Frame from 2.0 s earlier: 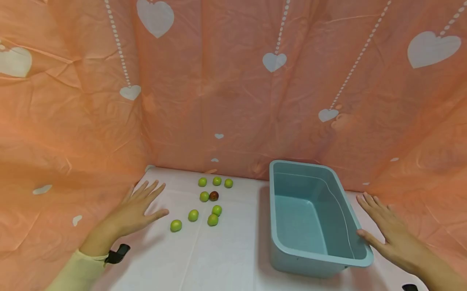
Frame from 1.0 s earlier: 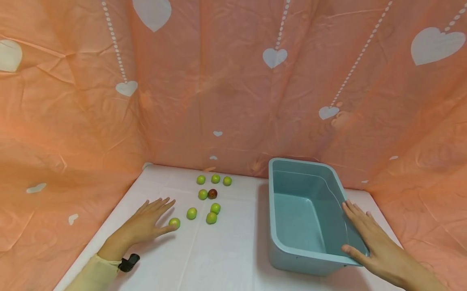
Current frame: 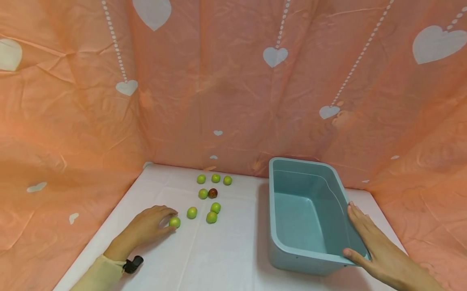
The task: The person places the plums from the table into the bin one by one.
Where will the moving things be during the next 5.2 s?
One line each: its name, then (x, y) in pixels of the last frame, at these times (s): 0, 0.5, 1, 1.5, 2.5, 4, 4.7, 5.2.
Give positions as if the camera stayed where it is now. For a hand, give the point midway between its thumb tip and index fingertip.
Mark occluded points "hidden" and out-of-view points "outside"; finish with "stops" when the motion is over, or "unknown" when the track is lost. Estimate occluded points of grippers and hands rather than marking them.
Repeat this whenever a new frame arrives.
green plum: (174, 222) (174, 221) (177, 217) (187, 211) (222, 197) (281, 199) (293, 201) (297, 201)
left hand: (174, 223) (172, 222) (174, 218) (184, 212) (219, 198) (283, 200) (296, 202) (302, 204)

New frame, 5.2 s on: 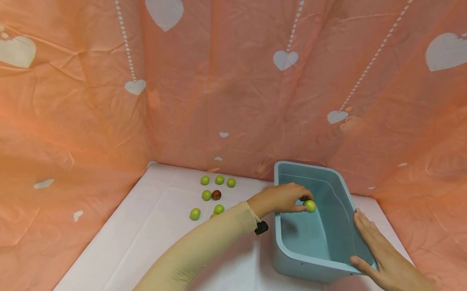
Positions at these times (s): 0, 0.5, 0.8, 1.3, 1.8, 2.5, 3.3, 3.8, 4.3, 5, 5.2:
green plum: (309, 206) (309, 209) (308, 211) (311, 247) stops
left hand: (307, 209) (307, 210) (306, 212) (308, 210) (294, 198) (240, 191) (204, 207) (195, 214) stops

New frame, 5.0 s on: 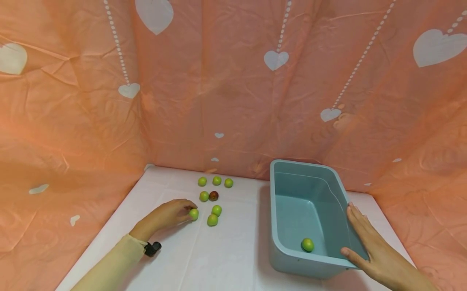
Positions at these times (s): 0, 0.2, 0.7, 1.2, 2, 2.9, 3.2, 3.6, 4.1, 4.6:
green plum: (193, 214) (194, 213) (199, 209) (212, 202) (238, 193) (269, 192) (276, 194) (289, 197) (299, 202) (307, 206)
left hand: (192, 216) (192, 214) (196, 209) (210, 204) (235, 196) (268, 193) (276, 196) (288, 200) (298, 204) (307, 207)

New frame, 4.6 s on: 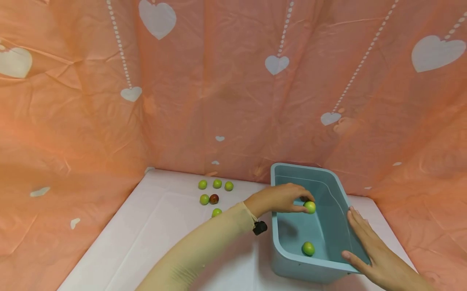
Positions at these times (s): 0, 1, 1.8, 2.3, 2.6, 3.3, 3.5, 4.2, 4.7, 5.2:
green plum: (309, 208) (313, 220) (287, 251) stops
left hand: (308, 210) (312, 223) (309, 226) (314, 218) (304, 208) (270, 189) (261, 188) (226, 191) (211, 194) (205, 197)

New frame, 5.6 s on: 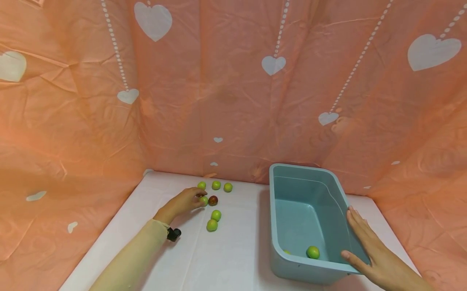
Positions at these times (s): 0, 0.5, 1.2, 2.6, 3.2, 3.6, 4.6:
green plum: (204, 200) (203, 201) (204, 198) (231, 189) (250, 187) (263, 188) (292, 191)
left hand: (203, 201) (202, 202) (202, 197) (229, 190) (248, 187) (263, 188) (292, 196)

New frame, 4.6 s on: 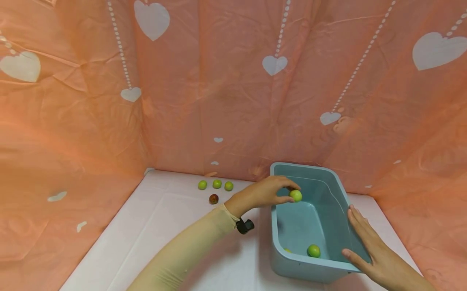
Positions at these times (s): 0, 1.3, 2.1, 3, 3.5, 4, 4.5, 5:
green plum: (296, 196) (307, 211) (308, 212) (294, 236) stops
left hand: (294, 197) (310, 208) (311, 213) (308, 220) (314, 211) (300, 196) (271, 185) (242, 187)

